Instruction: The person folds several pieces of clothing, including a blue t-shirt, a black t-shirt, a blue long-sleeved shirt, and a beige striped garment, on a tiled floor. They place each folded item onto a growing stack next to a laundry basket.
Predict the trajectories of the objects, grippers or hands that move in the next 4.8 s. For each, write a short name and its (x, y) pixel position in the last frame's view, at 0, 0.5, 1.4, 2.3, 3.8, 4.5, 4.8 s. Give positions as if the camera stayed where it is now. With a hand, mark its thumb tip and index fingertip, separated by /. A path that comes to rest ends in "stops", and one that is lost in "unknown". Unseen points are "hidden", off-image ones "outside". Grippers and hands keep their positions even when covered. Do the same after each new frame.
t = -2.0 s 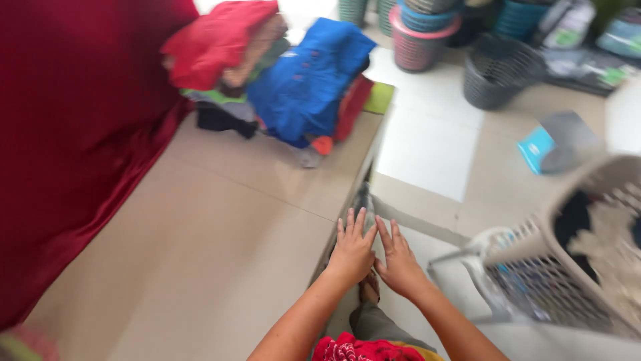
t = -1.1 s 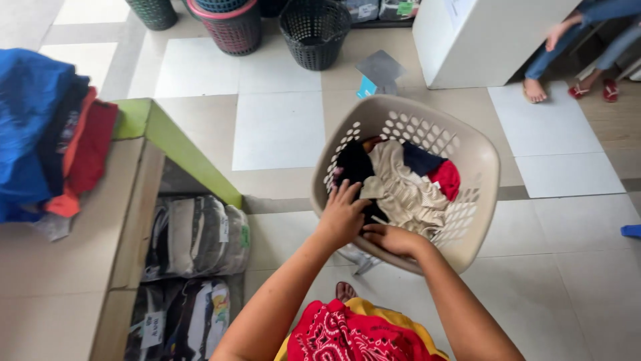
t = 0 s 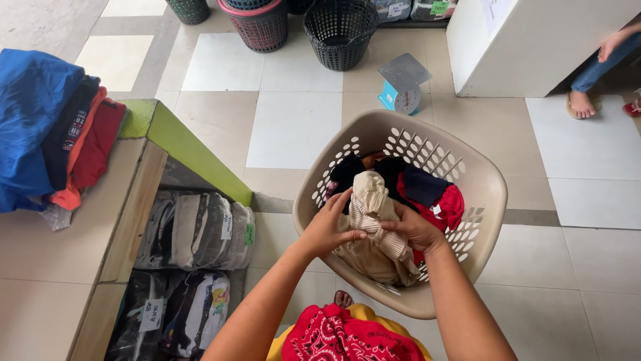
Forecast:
beige striped shorts: (374, 226) (363, 198) outside outside outside outside outside
left hand: (369, 234)/(351, 185) (347, 177)/(358, 178) (25, 277)/(31, 258) outside outside outside outside
right hand: (378, 227)/(373, 202) (378, 201)/(396, 153) (179, 237)/(167, 225) (106, 313)/(82, 318) (58, 265)/(25, 276) outside outside

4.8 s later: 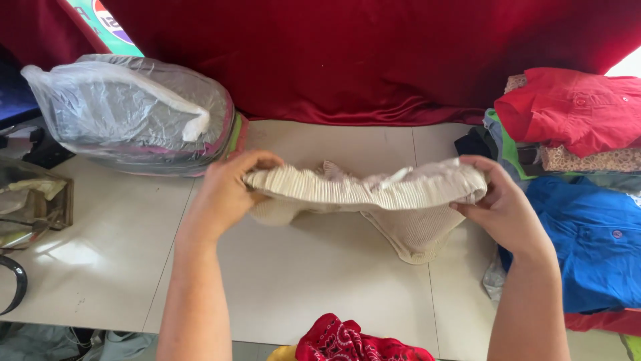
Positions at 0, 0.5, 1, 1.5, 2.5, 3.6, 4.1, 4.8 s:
beige striped shorts: (369, 199) (375, 248) (366, 237) (380, 227) (381, 218) (337, 205) (342, 211) (342, 217)
left hand: (276, 197)/(283, 162) (275, 238)/(279, 233) (372, 194)/(375, 152) (390, 226)/(383, 188) (390, 171)/(393, 146) (325, 219)/(311, 191) (331, 232)/(314, 205) (311, 173)/(309, 153)
right hand: (456, 212)/(462, 162) (498, 211)/(490, 219) (380, 208)/(381, 187) (414, 221)/(400, 184) (430, 239)/(421, 214) (378, 243)/(384, 217) (415, 234)/(420, 227) (381, 173)/(385, 141)

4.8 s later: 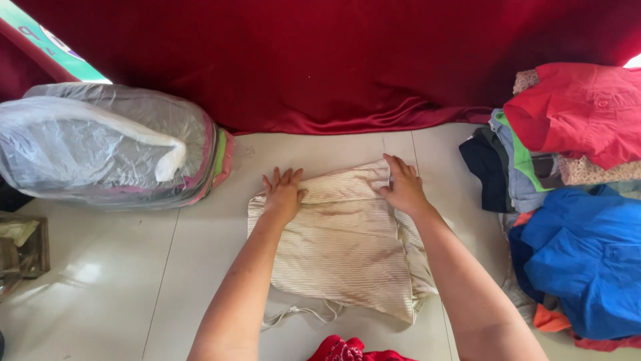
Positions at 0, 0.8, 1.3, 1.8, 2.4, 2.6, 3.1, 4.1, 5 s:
beige striped shorts: (340, 241) (337, 264) (336, 262) (340, 268) (339, 277) (337, 277) (330, 279) (325, 268) (290, 264)
left hand: (305, 193)/(301, 171) (306, 249)/(315, 233) (352, 262)/(348, 233) (352, 264)/(347, 234) (344, 260)/(343, 234) (343, 252)/(347, 238) (345, 265)/(347, 242) (325, 264)/(331, 249) (315, 260)/(317, 241)
right hand: (381, 190)/(384, 156) (385, 269)/(381, 252) (370, 271)/(373, 244) (374, 301)/(364, 294) outside (361, 349)/(360, 346) (415, 319)/(406, 311) (387, 255)/(398, 234) (328, 287)/(321, 274)

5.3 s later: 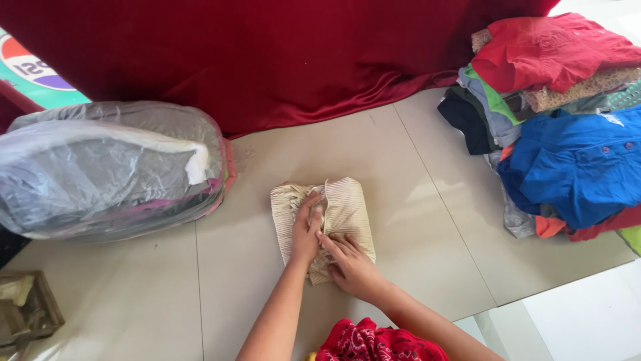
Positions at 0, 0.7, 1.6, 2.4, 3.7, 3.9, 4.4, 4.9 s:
beige striped shorts: (322, 227) (320, 228) (330, 227) (418, 278) outside (639, 180) outside (635, 164)
left hand: (320, 211)/(321, 199) (358, 231)/(355, 207) (342, 251)/(352, 230) (391, 237)/(399, 243) (598, 140)/(578, 151) (581, 145)/(552, 162) (570, 132)/(549, 140) (627, 196)/(606, 143)
right hand: (334, 269)/(320, 233) (367, 243)/(377, 212) (372, 250)/(372, 233) (472, 264)/(455, 265) outside outside outside (625, 142)/(617, 135)

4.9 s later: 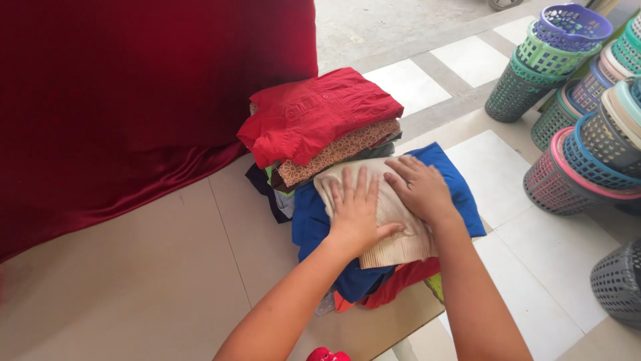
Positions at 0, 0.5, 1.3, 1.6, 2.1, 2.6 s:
left hand: (400, 230)/(374, 177) (397, 225)/(377, 175) (339, 352)/(354, 280) outside/(379, 345) outside outside
right hand: (387, 174)/(386, 163) (394, 169)/(397, 152) (347, 322)/(364, 290) outside outside outside

